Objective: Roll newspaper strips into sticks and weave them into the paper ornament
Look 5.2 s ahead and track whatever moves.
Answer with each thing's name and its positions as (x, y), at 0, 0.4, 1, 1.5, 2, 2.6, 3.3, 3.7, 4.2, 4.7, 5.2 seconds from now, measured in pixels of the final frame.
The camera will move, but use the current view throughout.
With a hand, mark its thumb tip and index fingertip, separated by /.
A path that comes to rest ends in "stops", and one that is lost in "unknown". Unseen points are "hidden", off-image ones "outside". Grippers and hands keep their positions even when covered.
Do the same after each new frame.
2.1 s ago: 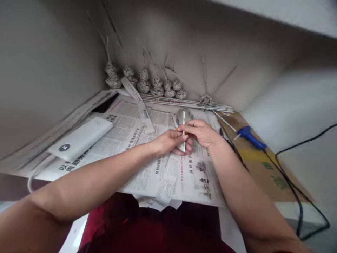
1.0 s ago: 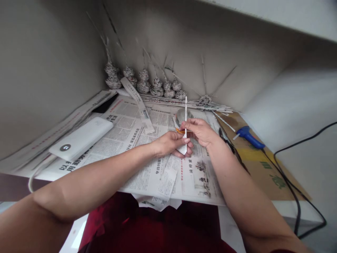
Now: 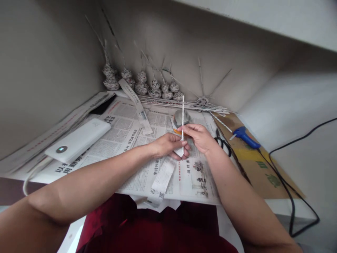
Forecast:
newspaper strip rolled into a thin stick: (183, 130) (187, 128) (186, 123) (192, 132) (196, 140) (192, 132) (188, 128) (184, 124) (180, 123) stops
left hand: (190, 142)/(190, 149) (191, 143)/(191, 150) (191, 143)/(191, 150) (192, 153)/(193, 162) (192, 162)/(191, 170) (191, 157)/(193, 164) (191, 151)/(193, 158) (189, 144)/(190, 151) stops
right hand: (183, 127)/(180, 130) (185, 125)/(185, 130) (186, 127)/(181, 130) (198, 116)/(188, 117) (207, 112)/(205, 119) (195, 117)/(197, 125) (188, 126)/(183, 131) (185, 119)/(186, 115) (181, 118)/(181, 117) (188, 115)/(195, 109) (182, 129)/(176, 131)

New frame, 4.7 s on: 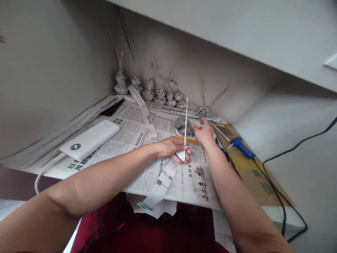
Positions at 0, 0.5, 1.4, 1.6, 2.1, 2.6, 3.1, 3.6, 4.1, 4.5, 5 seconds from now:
newspaper strip rolled into a thin stick: (186, 129) (186, 129) (192, 129) (192, 128) (193, 126) (190, 124) (193, 124) (194, 120) stops
left hand: (192, 147)/(192, 154) (193, 149)/(193, 155) (194, 154)/(193, 159) stops
right hand: (191, 123)/(197, 118) (187, 136)/(180, 137) (190, 131)/(188, 133) (189, 133)/(187, 134) (192, 131)/(189, 133) (189, 135)/(186, 136) (192, 132)/(188, 135) (191, 133)/(189, 135) (194, 130)/(189, 132) (192, 132)/(186, 134) (193, 130)/(186, 134)

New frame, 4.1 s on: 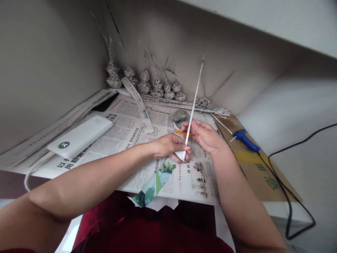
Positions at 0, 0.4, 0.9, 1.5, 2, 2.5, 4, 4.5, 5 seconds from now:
newspaper strip rolled into a thin stick: (193, 110) (191, 108) (192, 109) (192, 107) (191, 108) (188, 108) (194, 105) (192, 100) (193, 99)
right hand: (191, 123)/(186, 126) (189, 125)/(183, 127) (190, 123)/(183, 128) (189, 128)/(186, 130) (192, 119)/(188, 118) (187, 122)/(185, 125) (186, 126)/(186, 128) (188, 123)/(183, 126) (187, 125)/(186, 127)

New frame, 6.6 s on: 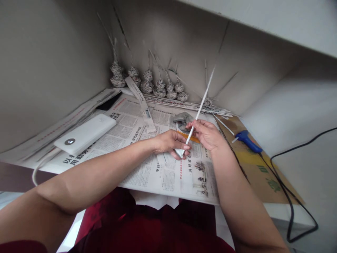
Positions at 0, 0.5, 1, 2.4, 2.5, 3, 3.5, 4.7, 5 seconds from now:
newspaper strip rolled into a thin stick: (204, 98) (194, 86) (177, 79) (201, 99) (200, 100) (200, 103) (199, 106) (200, 104) (202, 99)
left hand: (191, 148)/(193, 148) (190, 141)/(187, 141) (183, 128)/(177, 128) (190, 152)/(188, 153) (190, 152)/(189, 153) (189, 153)/(190, 152) (188, 156)/(192, 152) (190, 150)/(192, 153) (189, 151)/(192, 151)
right hand: (194, 121)/(192, 124) (192, 122)/(187, 123) (175, 138)/(176, 140) (191, 122)/(187, 125) (191, 121)/(188, 125) stops

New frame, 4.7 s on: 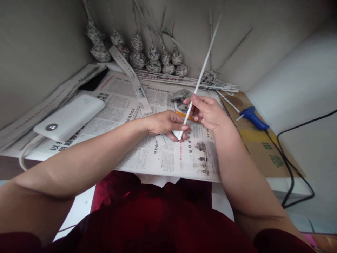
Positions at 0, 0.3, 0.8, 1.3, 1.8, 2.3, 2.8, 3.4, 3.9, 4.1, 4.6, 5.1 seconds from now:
newspaper strip rolled into a thin stick: (203, 70) (205, 63) (208, 57) (215, 53) (213, 54) (219, 55) (234, 67) (227, 94) (214, 96) (213, 101) (221, 118) (196, 136)
left hand: (190, 130)/(192, 132) (189, 131)/(192, 131) (189, 131)/(192, 130) (188, 130)/(192, 129) (187, 130)/(192, 128) (185, 131)/(191, 128) (175, 120)/(177, 115) (159, 95)/(155, 92) (129, 65)/(129, 64) (120, 63)/(120, 62) (127, 68)/(126, 65) (132, 68)/(131, 65)
right hand: (193, 96)/(188, 102) (191, 97)/(188, 104) (191, 97)/(189, 102) (194, 94)/(192, 100) (194, 97)/(188, 100) (193, 98)/(190, 102) (197, 91)/(195, 97) (202, 89)/(198, 92) (206, 87)/(198, 90) (199, 88)/(190, 91) (190, 142)/(179, 133) (208, 149)/(202, 160)

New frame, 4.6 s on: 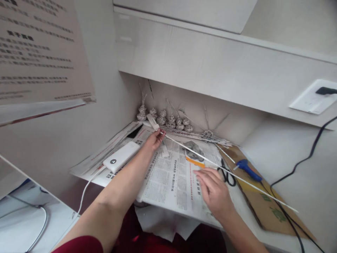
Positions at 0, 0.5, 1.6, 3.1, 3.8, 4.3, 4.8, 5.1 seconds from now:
newspaper strip rolled into a thin stick: (219, 167) (202, 178) (199, 196) (198, 183) (203, 188) (200, 193) (199, 197) (200, 186)
left hand: (160, 130)/(160, 129) (163, 131)/(164, 130) (167, 133)/(167, 132) (167, 135)/(168, 133) (164, 132)/(164, 132) (164, 132)/(165, 132) stops
right hand: (199, 181)/(192, 174) (212, 189)/(208, 199) (213, 215)/(208, 234) (200, 189)/(202, 195) (218, 216)/(221, 223) (217, 230)/(215, 235) (222, 225)/(214, 245) (210, 204)/(207, 195)

